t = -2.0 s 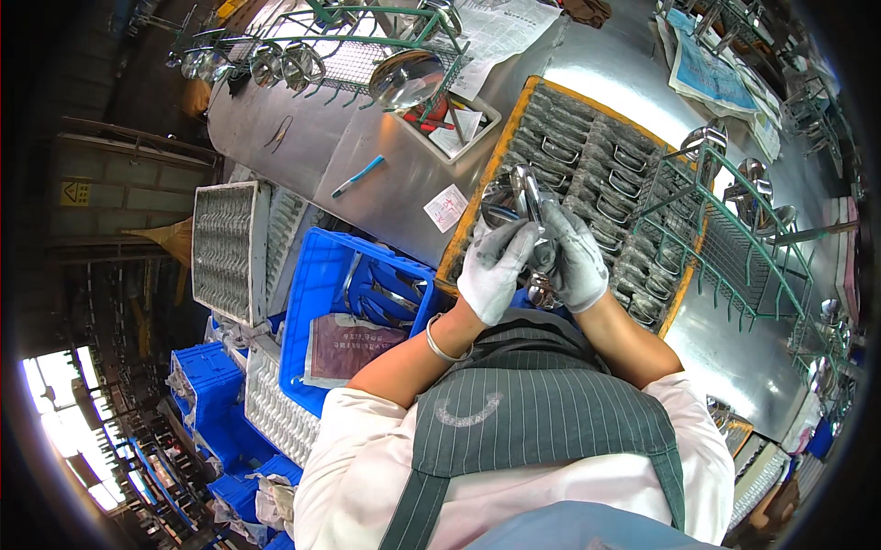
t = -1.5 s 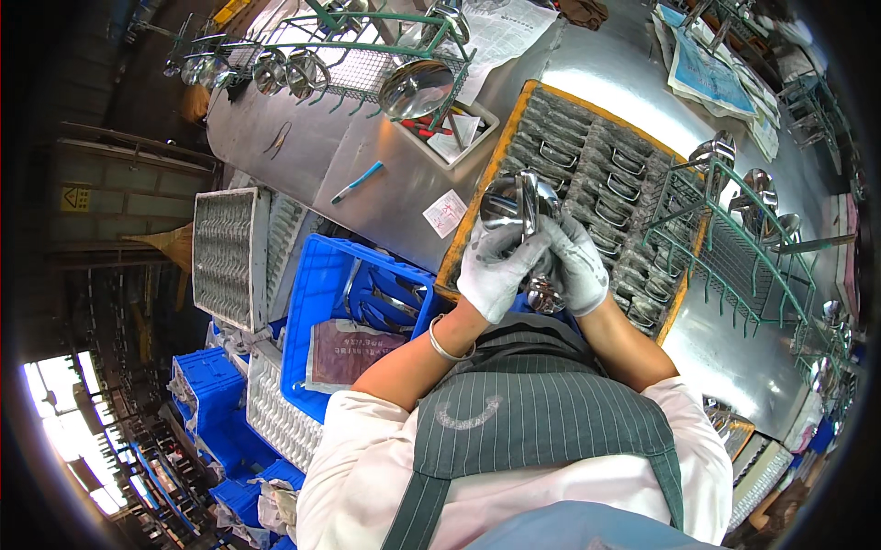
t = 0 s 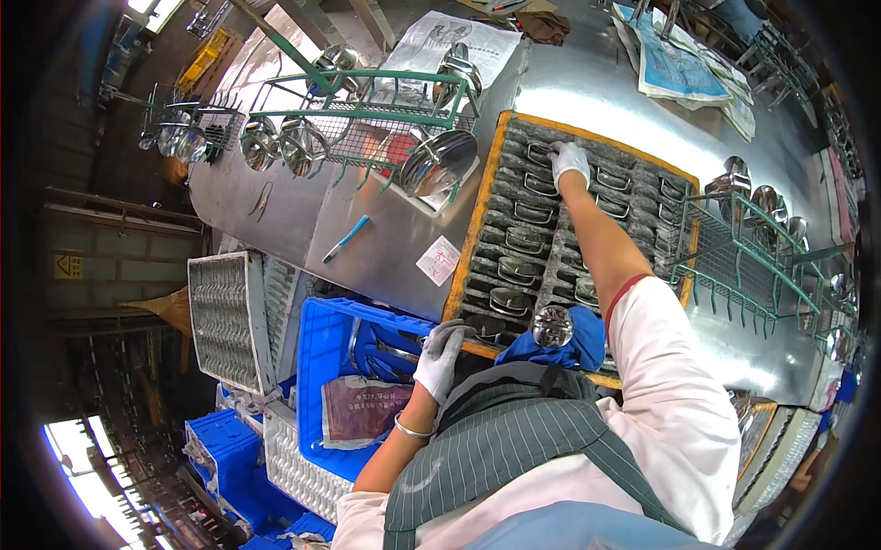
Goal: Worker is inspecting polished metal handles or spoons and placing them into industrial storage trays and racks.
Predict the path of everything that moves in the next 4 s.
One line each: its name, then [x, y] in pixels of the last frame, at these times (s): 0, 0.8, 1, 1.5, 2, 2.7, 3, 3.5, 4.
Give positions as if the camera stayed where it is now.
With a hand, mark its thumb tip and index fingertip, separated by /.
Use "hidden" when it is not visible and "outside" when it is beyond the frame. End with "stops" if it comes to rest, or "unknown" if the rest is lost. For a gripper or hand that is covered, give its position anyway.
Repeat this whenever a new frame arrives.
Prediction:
polished steel lid with handle: [552, 326] [512, 296] [511, 252] [572, 269] [635, 321] [665, 351] [662, 343] [666, 331] [675, 351]
white slotted foam tray: hidden outside outside outside outside outside [715, 484] [733, 456] [737, 437]
left hand: [460, 334]/[471, 334] [537, 307]/[539, 290] [559, 294]/[555, 297] [674, 337]/[651, 363] [701, 405]/[688, 426] [728, 391]/[729, 410] [721, 371]/[727, 398] [708, 348]/[706, 381] [709, 413]/[699, 421]
right hand: [551, 153]/[554, 148] [569, 303]/[569, 293] [577, 313]/[581, 294] [642, 375]/[649, 363] [610, 549]/outside outside [683, 462]/[705, 454] [703, 405]/[694, 377] [721, 420]/[722, 389]

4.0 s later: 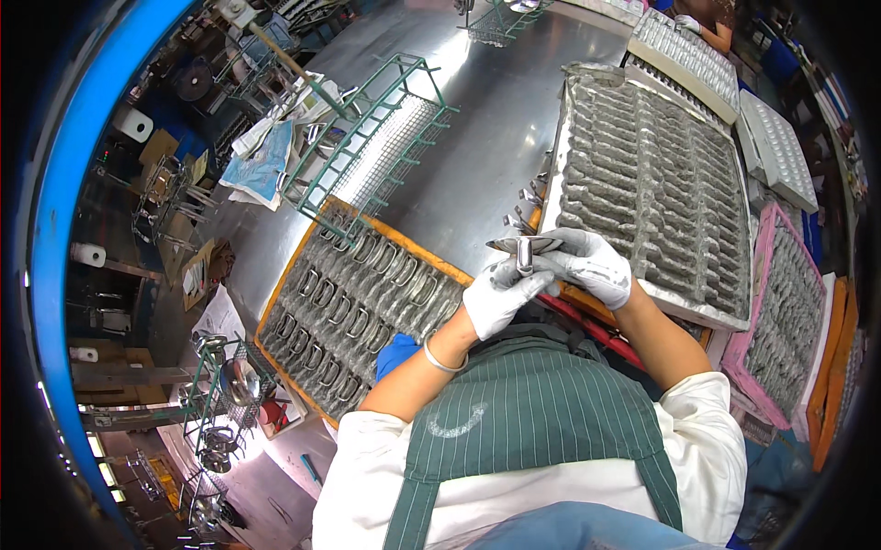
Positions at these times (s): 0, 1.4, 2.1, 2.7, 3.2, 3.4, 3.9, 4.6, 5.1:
polished steel lid with handle: [524, 249] [595, 101] hidden hidden hidden [613, 101] stops
polished steel lid with handle: hidden hidden [329, 133] [341, 119] [362, 129] [393, 139] [462, 155] [528, 171] [616, 111]
left hand: [544, 274]/[557, 278] [548, 266]/[546, 267] [422, 197]/[421, 201] [350, 122]/[344, 114] [378, 154]/[381, 147] [408, 162]/[414, 159] [429, 141]/[422, 126] [532, 170]/[528, 156] [474, 163]/[469, 144]
right hand: [553, 262]/[529, 248] [605, 88]/[600, 82] [584, 96]/[574, 88] [551, 122]/[539, 117] [433, 155]/[418, 117] [424, 153]/[409, 135] [482, 137]/[465, 148] [522, 156]/[508, 166] [616, 112]/[620, 105]

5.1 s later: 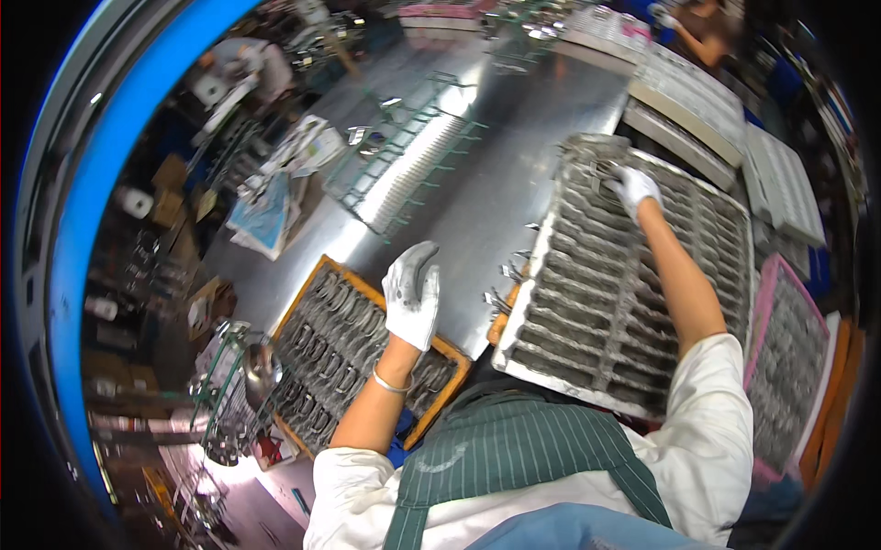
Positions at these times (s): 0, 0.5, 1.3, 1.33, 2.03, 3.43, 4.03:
polished steel lid with handle: [608, 181] [606, 190] [602, 205] stops
polished steel lid with handle: [365, 140] [365, 140] [301, 100] [302, 103] [491, 228] [519, 264] [609, 232]
left hand: [434, 270]/[430, 250] [346, 143]/[338, 146] [285, 92]/[298, 93] [284, 95]/[300, 97] [455, 181]/[467, 190] [520, 241]/[513, 233] [349, 122]/[347, 115]
right hand: [607, 184]/[613, 174] [573, 193]/[569, 181] [536, 241]/[530, 222] [528, 240]/[525, 216] [510, 224]/[501, 232] [527, 240]/[511, 253] [610, 229]/[615, 218]

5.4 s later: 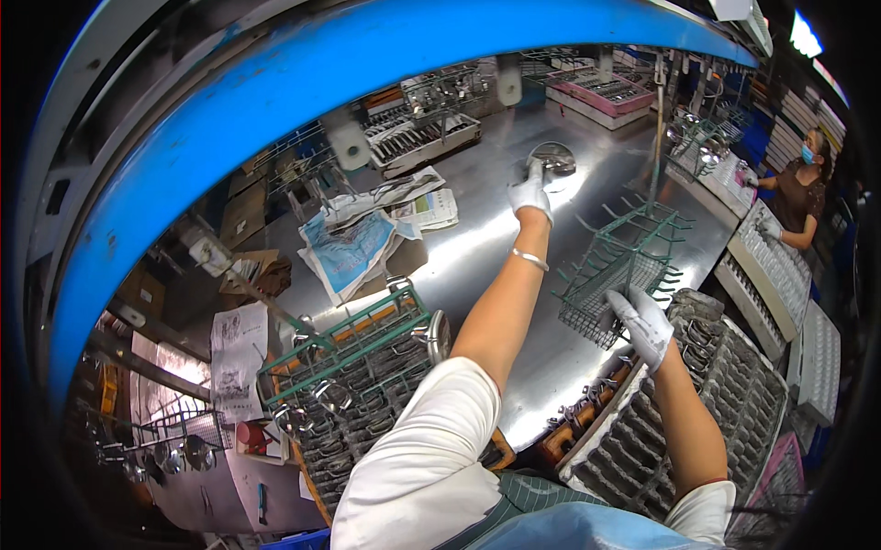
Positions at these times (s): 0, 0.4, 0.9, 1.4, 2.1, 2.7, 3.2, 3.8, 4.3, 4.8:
polished steel lid with handle: [552, 161] [606, 345] [578, 438] [580, 463] [556, 499] [563, 502] [585, 466] [600, 458] [594, 470] [669, 408]
left hand: [550, 162]/[547, 164] [584, 354]/[587, 339] [566, 445]/[580, 444] [586, 481]/[585, 465] [555, 490]/[559, 479] [569, 481]/[571, 479] [585, 440]/[585, 450] [613, 484]/[614, 448] [603, 487]/[612, 471] [546, 459]/[546, 440]
right hand: [614, 292]/[609, 300] [630, 327]/[589, 332] [607, 427]/[594, 414] [596, 467]/[588, 448] [566, 496]/[558, 466] [585, 486]/[575, 466] [609, 464]/[594, 453] [623, 465]/[605, 457] [604, 481]/[590, 472] [678, 422]/[672, 415]

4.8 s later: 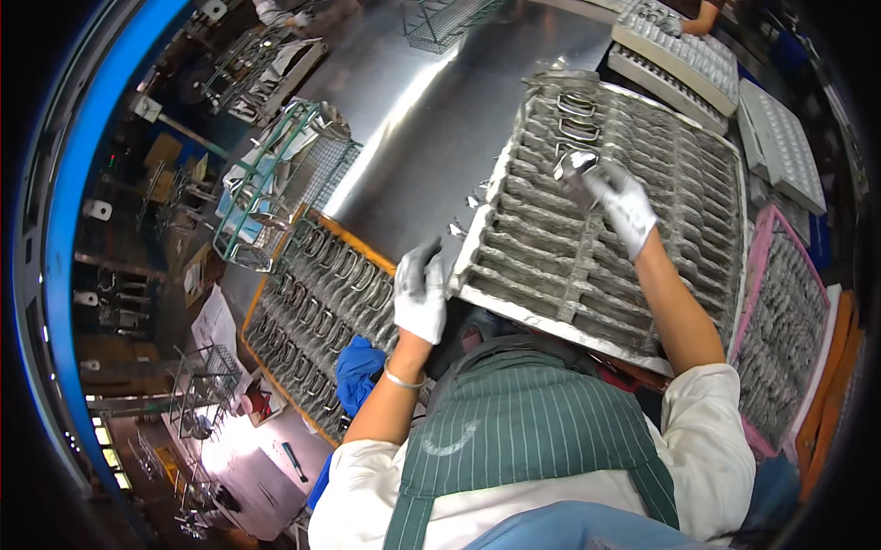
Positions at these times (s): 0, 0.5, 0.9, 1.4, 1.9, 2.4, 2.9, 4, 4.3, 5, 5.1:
polished steel lid with handle: [578, 175] [574, 177] [559, 188] [529, 208] stops
polished steel lid with handle: hidden hidden hidden [242, 347] [320, 332] [369, 313] [395, 307] [493, 240] [541, 224] outside outside
blue cloth: [359, 373] [359, 373] [359, 373] [359, 373] [359, 373] [359, 373] [359, 373] [359, 373] [371, 380] [456, 341] [466, 342]
left hand: [440, 260]/[437, 243] [460, 298]/[460, 286] [453, 317]/[451, 308] [227, 370]/[224, 383] [277, 390]/[265, 381] [300, 360]/[303, 335] [328, 317]/[339, 311] [402, 284]/[386, 258] [384, 349]/[353, 324] [450, 296]/[448, 285] [487, 292]/[466, 278]
right hand: [587, 181]/[584, 180] [579, 172]/[578, 159] [548, 142]/[543, 136] [410, 265]/[405, 261] [319, 325]/[333, 335] [305, 335]/[304, 329] [336, 317]/[342, 309] [479, 249]/[481, 244] [554, 209]/[560, 200] [733, 300]/[733, 294] [730, 307]/[722, 302]

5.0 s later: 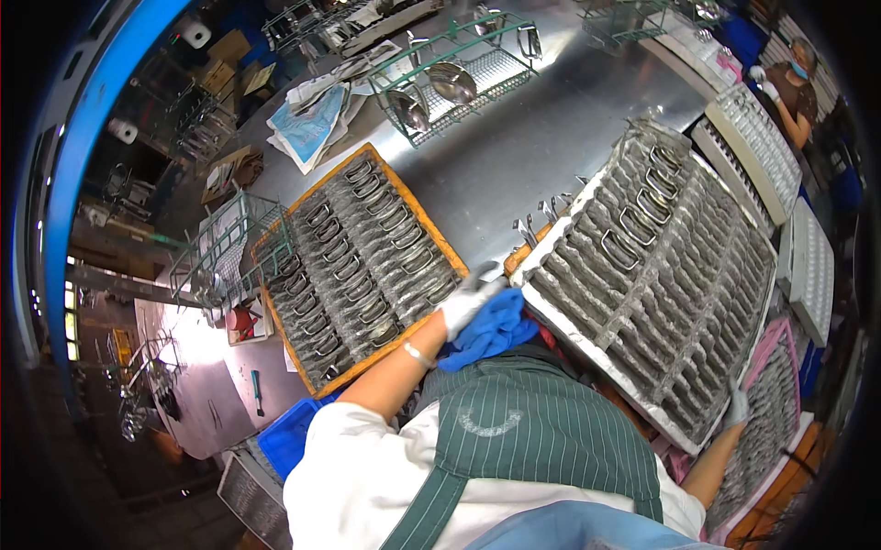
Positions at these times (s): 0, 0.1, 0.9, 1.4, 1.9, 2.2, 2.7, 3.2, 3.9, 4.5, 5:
polished steel lid with handle: hidden hidden [217, 315] [217, 315] [217, 315] [217, 315] [217, 315] [217, 315] [217, 315] [293, 241] [305, 287]
white slotted foam tray: [654, 282] [658, 285] [634, 294] [554, 461] [357, 458] [342, 399] [350, 340] [291, 435] [265, 511] stops
blue cloth: [491, 327] [499, 332] [466, 374] [391, 481] [322, 477] [319, 464] [354, 457] [315, 523] [369, 450] [383, 449] [383, 449]
left hand: [504, 281]/[498, 270] [541, 291]/[517, 269] [473, 301]/[482, 280] [370, 416]/[378, 393] [285, 440]/[287, 420] [268, 445]/[273, 427] [314, 436]/[319, 426] [248, 506]/[258, 488] [265, 398]/[279, 378] [259, 309]/[278, 291] [253, 345]/[260, 358]
right hand: [730, 382]/[731, 377] [726, 387]/[720, 380] [772, 358]/[769, 345] [762, 401]/[776, 352] [603, 415]/[628, 357] [478, 365]/[499, 294] [485, 296]/[506, 247] [432, 343]/[433, 319] [409, 383]/[419, 359] [450, 419]/[451, 388] [416, 445]/[431, 429]

